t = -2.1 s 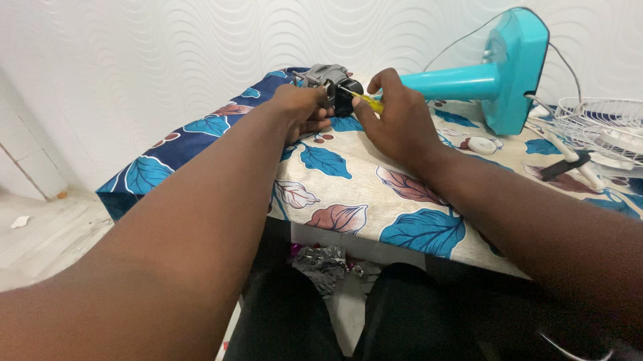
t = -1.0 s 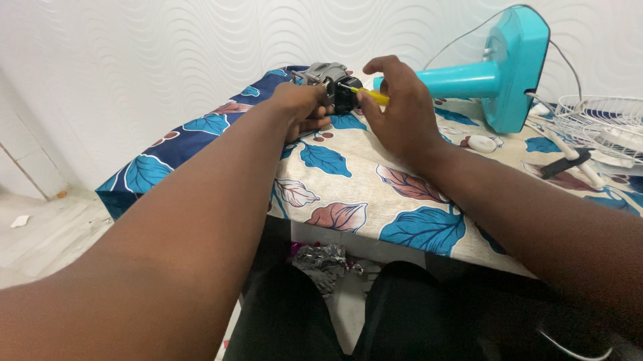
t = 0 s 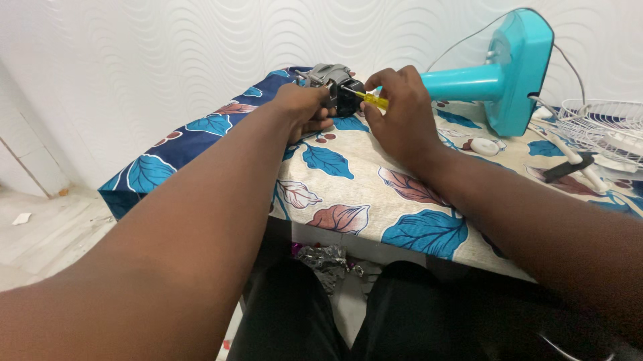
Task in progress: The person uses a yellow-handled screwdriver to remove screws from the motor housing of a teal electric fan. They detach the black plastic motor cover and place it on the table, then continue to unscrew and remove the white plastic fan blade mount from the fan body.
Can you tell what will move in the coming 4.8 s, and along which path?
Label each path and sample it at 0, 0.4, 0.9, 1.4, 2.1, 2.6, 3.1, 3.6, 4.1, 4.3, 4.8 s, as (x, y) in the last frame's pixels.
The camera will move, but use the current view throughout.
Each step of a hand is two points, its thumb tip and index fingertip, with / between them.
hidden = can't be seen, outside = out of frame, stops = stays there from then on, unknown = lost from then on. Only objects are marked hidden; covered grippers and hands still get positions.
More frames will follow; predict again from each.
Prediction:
left hand: (328, 89)/(330, 102) (327, 89)/(330, 102) (327, 88)/(329, 103) (329, 88)/(331, 100) (327, 90)/(315, 97) (336, 95)/(336, 75) (337, 89)/(345, 84) stops
right hand: (364, 106)/(369, 87) (369, 106)/(368, 86) (366, 105)/(369, 81) (367, 105)/(371, 76) (366, 93)/(373, 76) (362, 105)/(369, 82) (365, 96)/(371, 78) stops

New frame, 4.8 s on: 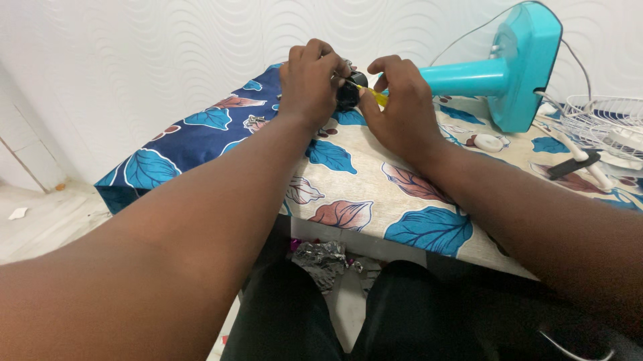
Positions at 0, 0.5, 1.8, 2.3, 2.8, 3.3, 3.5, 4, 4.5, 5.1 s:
yellow-handled screwdriver: (375, 95) (372, 92) (368, 93) (369, 109) (384, 128) stops
left hand: (341, 82)/(346, 75) (340, 84)/(348, 69) (341, 69)/(341, 63) (347, 81)/(349, 65) (364, 106)/(363, 80) (363, 105)/(365, 84) (362, 109)/(365, 87) (328, 106)/(327, 94) (287, 109)/(282, 97) (291, 107)/(286, 93)
right hand: (367, 95)/(373, 70) (368, 99)/(369, 72) (373, 102)/(381, 78) (378, 118)/(388, 94) (366, 110)/(371, 103) (367, 110)/(374, 106) (367, 110)/(372, 107) (362, 117)/(366, 111) (354, 113)/(356, 108) (296, 117)/(302, 113)

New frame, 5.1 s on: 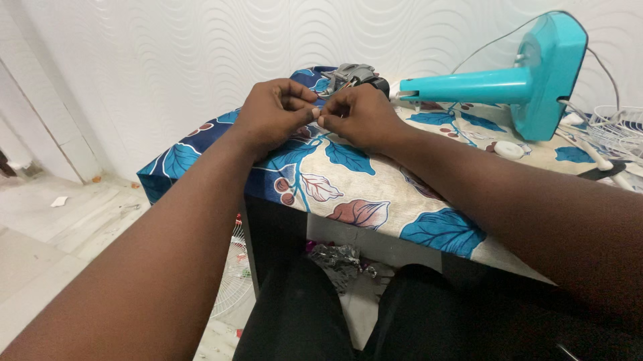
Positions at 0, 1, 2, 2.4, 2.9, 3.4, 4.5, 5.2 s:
gray fan motor with black gearbox: (357, 79) (357, 79) (357, 79) (365, 90) (366, 92) stops
left hand: (316, 114)/(312, 100) (280, 122)/(278, 115) (293, 110)/(283, 97) (342, 93)/(349, 103) (352, 93)/(354, 104) (361, 81)/(359, 99) (351, 89)/(350, 103) (357, 77)/(350, 92)
right hand: (320, 123)/(326, 120) (321, 123)/(326, 119) (381, 119)/(384, 71) (379, 125)/(376, 79) (380, 123)/(380, 80) (382, 122)/(390, 78) (400, 125)/(401, 100) (402, 120)/(400, 111)

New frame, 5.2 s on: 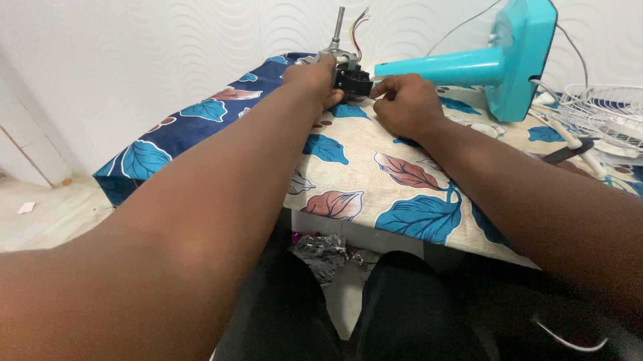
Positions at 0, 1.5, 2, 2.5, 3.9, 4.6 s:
left hand: (332, 59)/(325, 76) (331, 69)/(332, 83) stops
right hand: (379, 104)/(376, 95) (364, 93)/(371, 83) (364, 92)/(370, 86) (368, 83)/(379, 96) (370, 93)/(367, 67) (361, 88)/(372, 60)

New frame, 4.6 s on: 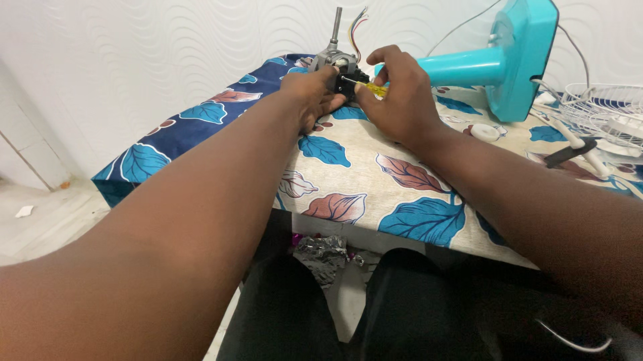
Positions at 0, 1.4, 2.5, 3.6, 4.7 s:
left hand: (335, 69)/(335, 85) (334, 70)/(333, 84) (335, 71)/(334, 84) (329, 66)/(328, 83) (341, 79)/(347, 72)
right hand: (360, 88)/(370, 60) (364, 93)/(371, 59) (368, 86)/(375, 73) (367, 92)/(370, 74) (372, 86)/(376, 82)

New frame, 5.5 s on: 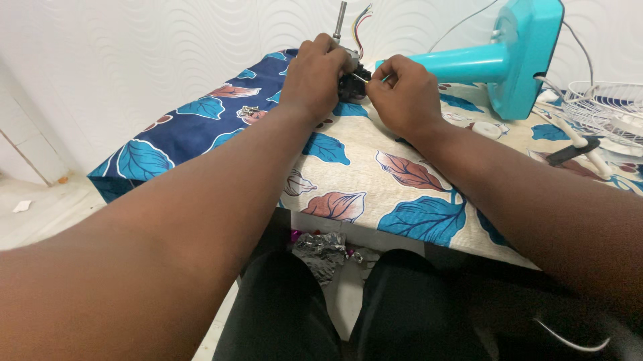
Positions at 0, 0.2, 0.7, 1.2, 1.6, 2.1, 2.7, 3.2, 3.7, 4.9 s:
left hand: (338, 73)/(348, 70) (339, 70)/(348, 67) (341, 74)/(346, 66) (339, 70)/(348, 67) (343, 77)/(347, 69) (341, 73)/(349, 67) (341, 74)/(347, 68) (340, 71)/(348, 68) (343, 76)/(346, 66) (275, 78)/(270, 60)

